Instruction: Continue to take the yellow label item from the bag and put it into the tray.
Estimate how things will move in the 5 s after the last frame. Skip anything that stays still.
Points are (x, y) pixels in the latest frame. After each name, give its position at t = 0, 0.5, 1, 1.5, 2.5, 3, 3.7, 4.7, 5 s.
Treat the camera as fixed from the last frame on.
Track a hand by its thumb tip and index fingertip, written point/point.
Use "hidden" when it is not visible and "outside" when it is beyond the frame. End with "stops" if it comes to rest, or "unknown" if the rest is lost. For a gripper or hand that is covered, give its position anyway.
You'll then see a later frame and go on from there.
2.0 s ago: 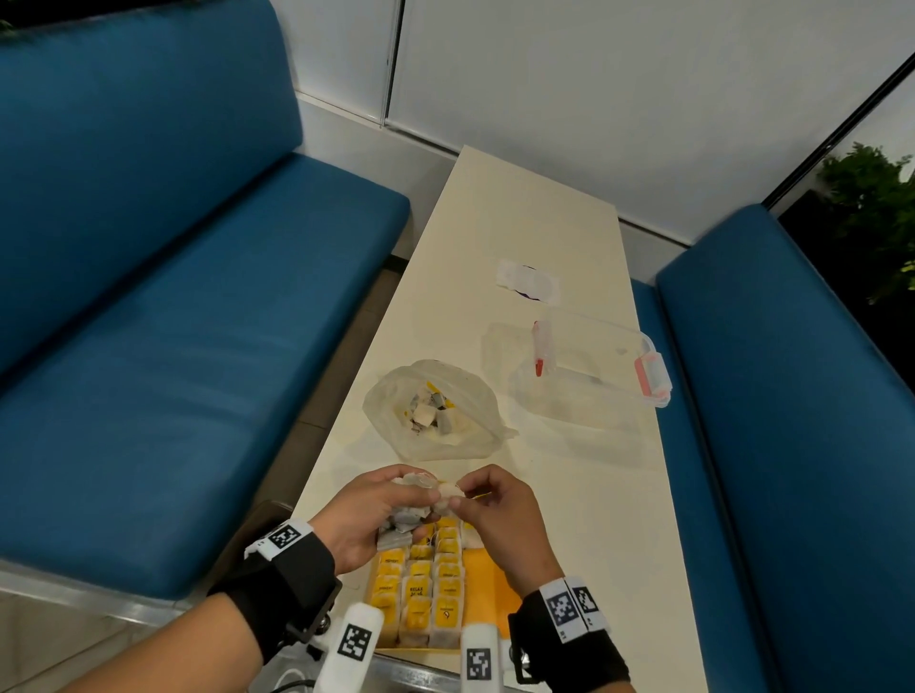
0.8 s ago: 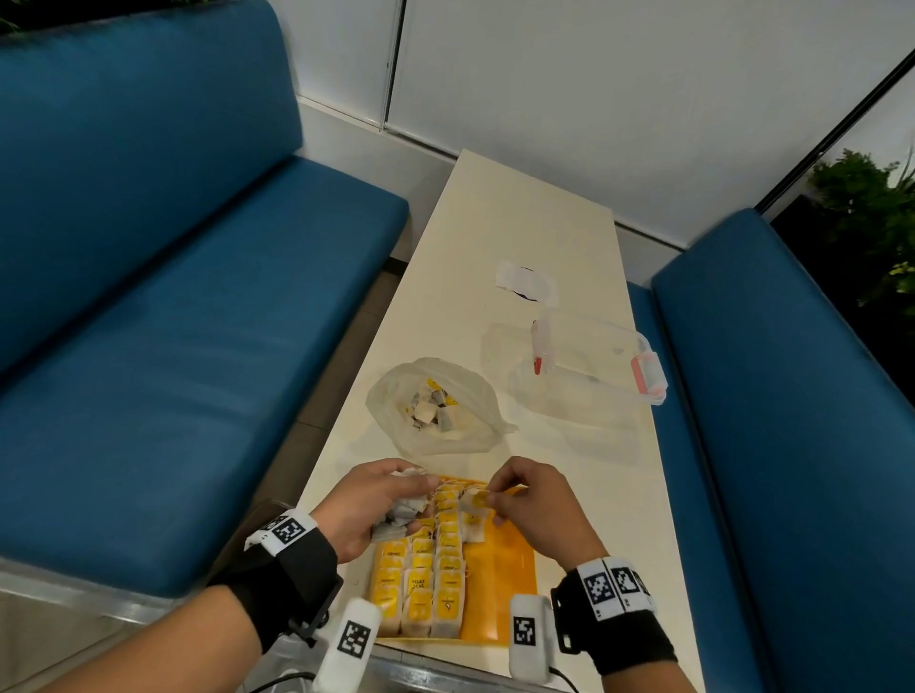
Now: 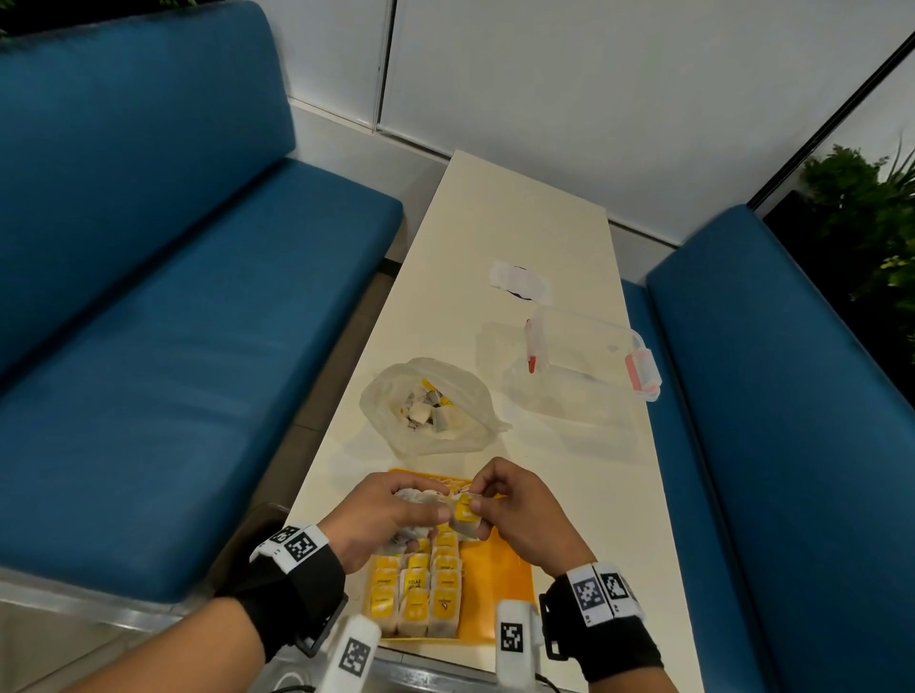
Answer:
yellow-label tea bag: (465, 513) (461, 500) (476, 539) (467, 534) (466, 534) (466, 534) (466, 534) (466, 534) hidden
yellow-label tea bag: hidden hidden hidden hidden (439, 501) (462, 500) (491, 513) (469, 544) (467, 541)
left hand: (451, 517)/(449, 496) (457, 503)/(450, 502) (436, 480)/(434, 486) (435, 483)/(433, 487) (446, 520)/(450, 497) (430, 500)/(431, 491) stops
right hand: (474, 500)/(477, 498) (471, 505)/(472, 501) (494, 532)/(482, 527) (473, 538)/(475, 531) (452, 497)/(450, 497) (486, 494)/(473, 492) (501, 507)/(490, 503) (493, 540)/(473, 527) (485, 539)/(475, 525)

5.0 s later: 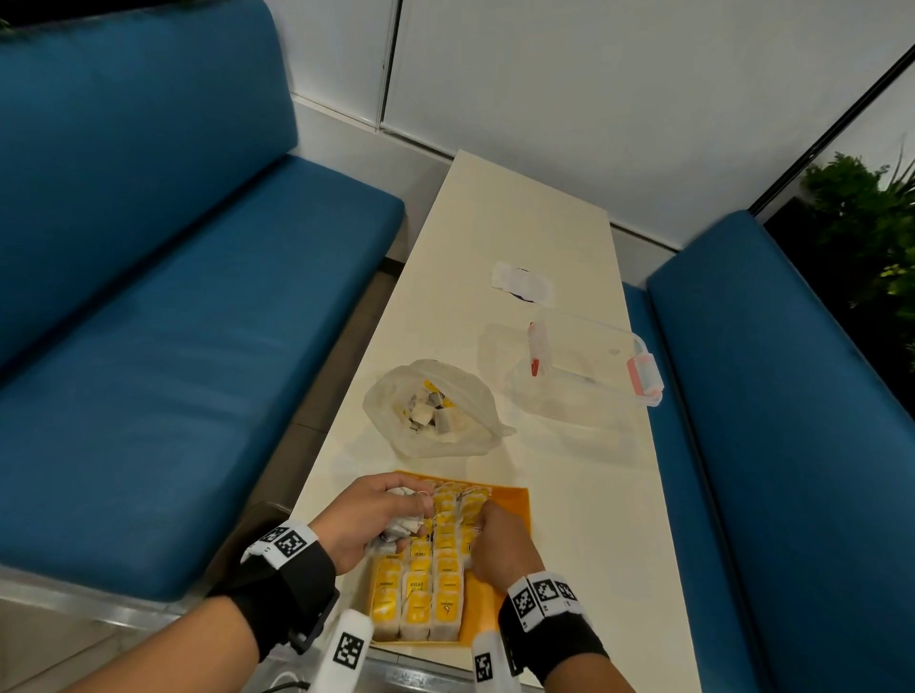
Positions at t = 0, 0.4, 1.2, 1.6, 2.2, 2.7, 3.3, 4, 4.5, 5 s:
bunch of tea bags: (400, 522) (401, 522) (417, 524) (411, 517) (421, 509) (420, 504) (405, 500) (400, 497) (401, 498) (404, 517)
yellow-label tea bag: hidden hidden (435, 501) (464, 502) (450, 503) (460, 501) (478, 516) (475, 565) (471, 554) (469, 552)
left hand: (434, 503)/(434, 493) (436, 506)/(435, 493) (453, 536)/(459, 499) (444, 510)/(450, 491) (458, 519)/(456, 508) (455, 502)/(455, 510) (436, 493)/(441, 485) (427, 498)/(428, 480) (428, 502)/(427, 484) (431, 486)/(426, 496)
right hand: (487, 542)/(477, 528) (482, 538)/(473, 532) (445, 493)/(448, 488) (485, 499)/(477, 490) (461, 502)/(452, 500) (467, 501)/(464, 501) (487, 507)/(488, 509) (495, 555)/(486, 548) (485, 550)/(482, 544) (479, 542)/(480, 533)

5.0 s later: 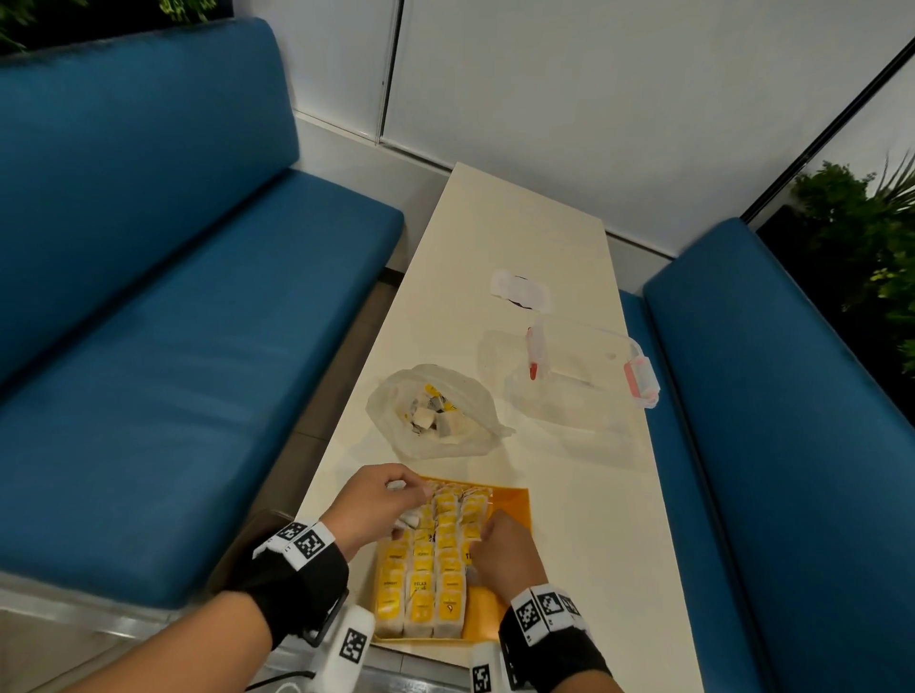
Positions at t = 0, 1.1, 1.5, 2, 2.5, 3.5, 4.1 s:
yellow-label tea bag: hidden (431, 506) (455, 488) (449, 504) (453, 506) (487, 522) (478, 574)
left hand: (434, 485)/(429, 495) (431, 456)/(449, 493) (443, 476)/(454, 499) (446, 480)/(446, 492) (460, 499)/(460, 501) (453, 503)/(451, 498) (442, 494)/(428, 464)
right hand: (481, 542)/(482, 533) (427, 517)/(436, 510) (473, 485)/(476, 484) (472, 519)/(457, 505) (463, 503)/(464, 502) (495, 526)/(497, 523) (485, 571)/(487, 564)

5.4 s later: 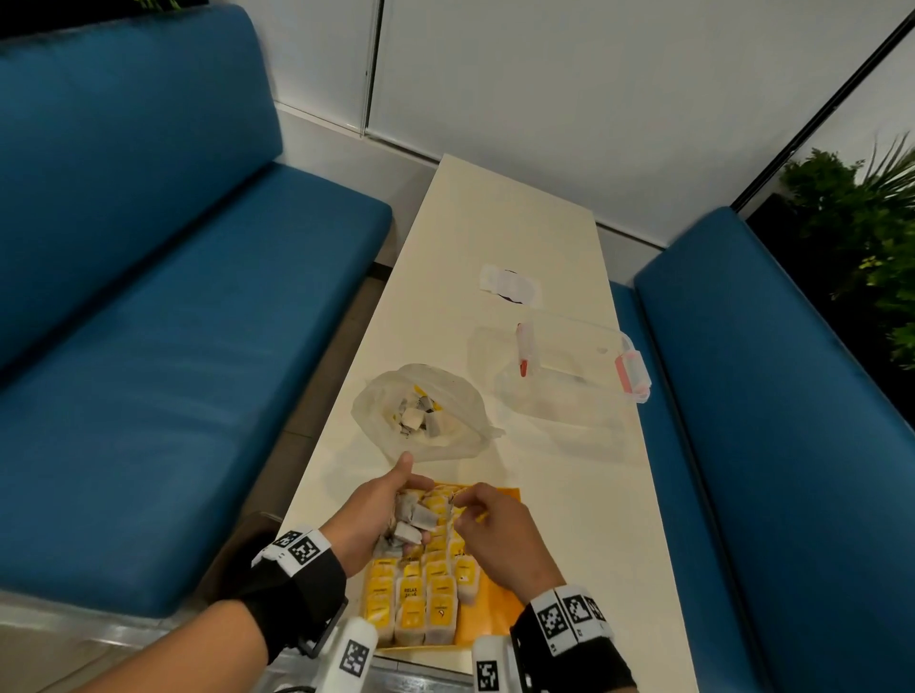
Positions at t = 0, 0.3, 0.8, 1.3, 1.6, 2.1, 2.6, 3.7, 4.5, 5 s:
bunch of tea bags: (410, 522) (409, 522) (415, 528) (405, 530) (400, 530) (418, 510) (400, 502) hidden (409, 532) (409, 534)
yellow-label tea bag: hidden (426, 517) (435, 517) (438, 518) (451, 503) (458, 502) (474, 551) (464, 584) stops
left hand: (409, 454)/(438, 488) (414, 455)/(437, 496) (435, 471)/(451, 505) (429, 497)/(450, 511) (416, 500)/(446, 497) (458, 517)/(451, 523) (425, 506)/(426, 483) (424, 506)/(407, 465) (421, 453)/(450, 503) (436, 478)/(442, 512)
right hand: (460, 516)/(454, 507) (428, 535)/(429, 515) (450, 510)/(442, 503) (434, 527)/(425, 502) (468, 499)/(462, 495) (465, 507)/(461, 495) (484, 549)/(485, 548) (478, 589)/(476, 572) (440, 520)/(436, 500) (450, 526)/(441, 509)

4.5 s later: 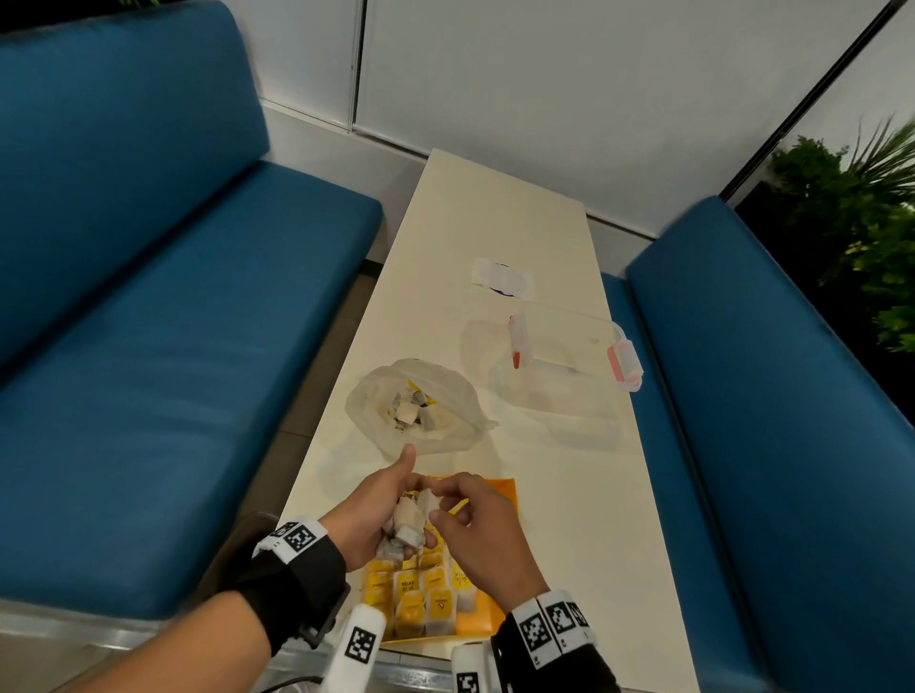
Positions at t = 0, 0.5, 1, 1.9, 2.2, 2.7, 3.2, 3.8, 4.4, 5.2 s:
bunch of tea bags: (406, 524) (406, 526) (413, 502) hidden hidden hidden hidden (408, 522) (406, 529) hidden
yellow-label tea bag: (427, 503) (440, 502) (457, 503) (469, 541) (474, 599) (465, 596) stops
yellow-label tea bag: hidden hidden hidden hidden hidden hidden hidden hidden (449, 505) (460, 530)
left hand: (415, 446)/(446, 496) (431, 470)/(438, 504) (456, 522)/(459, 488) (440, 506)/(431, 464) (437, 506)/(414, 456) (435, 504)/(413, 452) (433, 505)/(414, 457) (422, 447)/(442, 481) (451, 485)/(448, 505) (455, 537)/(449, 537)
right hand: (437, 512)/(431, 492) (447, 517)/(437, 502) (470, 496)/(457, 490) (482, 536)/(484, 535) (494, 585)/(479, 575) (476, 594)/(467, 579) (477, 591)/(469, 576) (456, 529)/(462, 519) (454, 512)/(459, 511) (465, 529)/(467, 526)

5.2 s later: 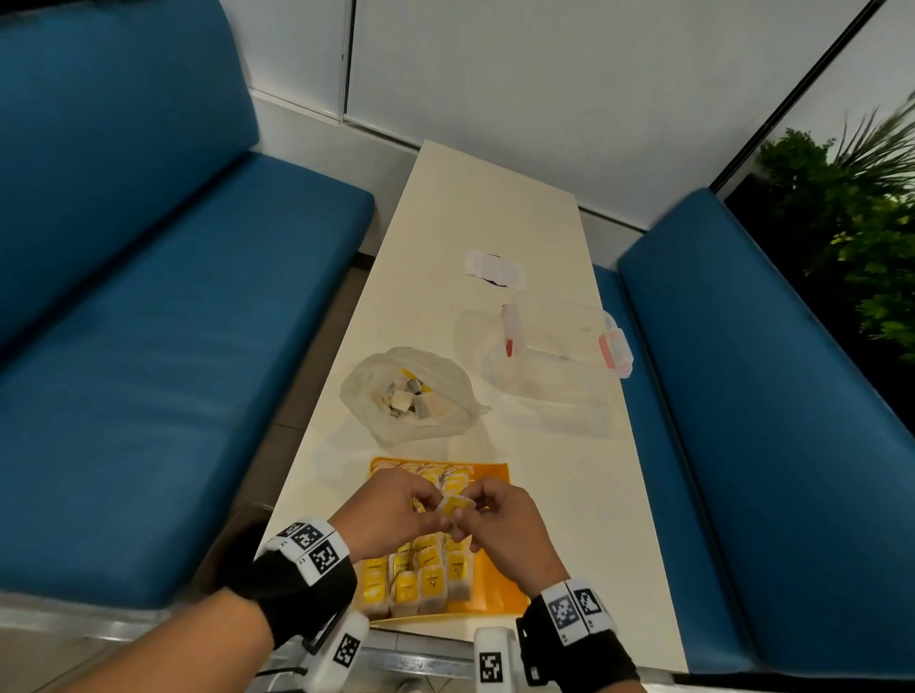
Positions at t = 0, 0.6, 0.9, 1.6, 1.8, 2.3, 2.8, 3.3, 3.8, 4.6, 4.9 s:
yellow-label tea bag: (455, 510) (462, 585) (461, 585) (461, 592) (461, 592) (461, 592) (461, 592) (461, 592) (461, 592) (458, 606) (459, 607)
yellow-label tea bag: hidden hidden hidden (398, 510) (407, 517) (414, 521) (436, 495) (451, 493) (485, 498) (479, 493) (479, 492)
left hand: (450, 518)/(444, 518) (423, 487)/(395, 438) (424, 488)/(394, 439) (404, 435)/(423, 464) (415, 436)/(442, 471) (433, 457)/(455, 504) (437, 509)/(429, 515) (422, 488)/(418, 496) (381, 482)/(362, 463) (377, 490)/(363, 472) (377, 493)/(365, 473)
right hand: (460, 510)/(461, 508) (473, 584)/(460, 573) (477, 585)/(468, 563) (456, 538)/(463, 518) (430, 504)/(430, 491) (423, 517)/(426, 503) (449, 494)/(452, 495) (470, 489)/(468, 488) (500, 488)/(494, 492) (479, 488)/(491, 488) (488, 482)/(496, 481)

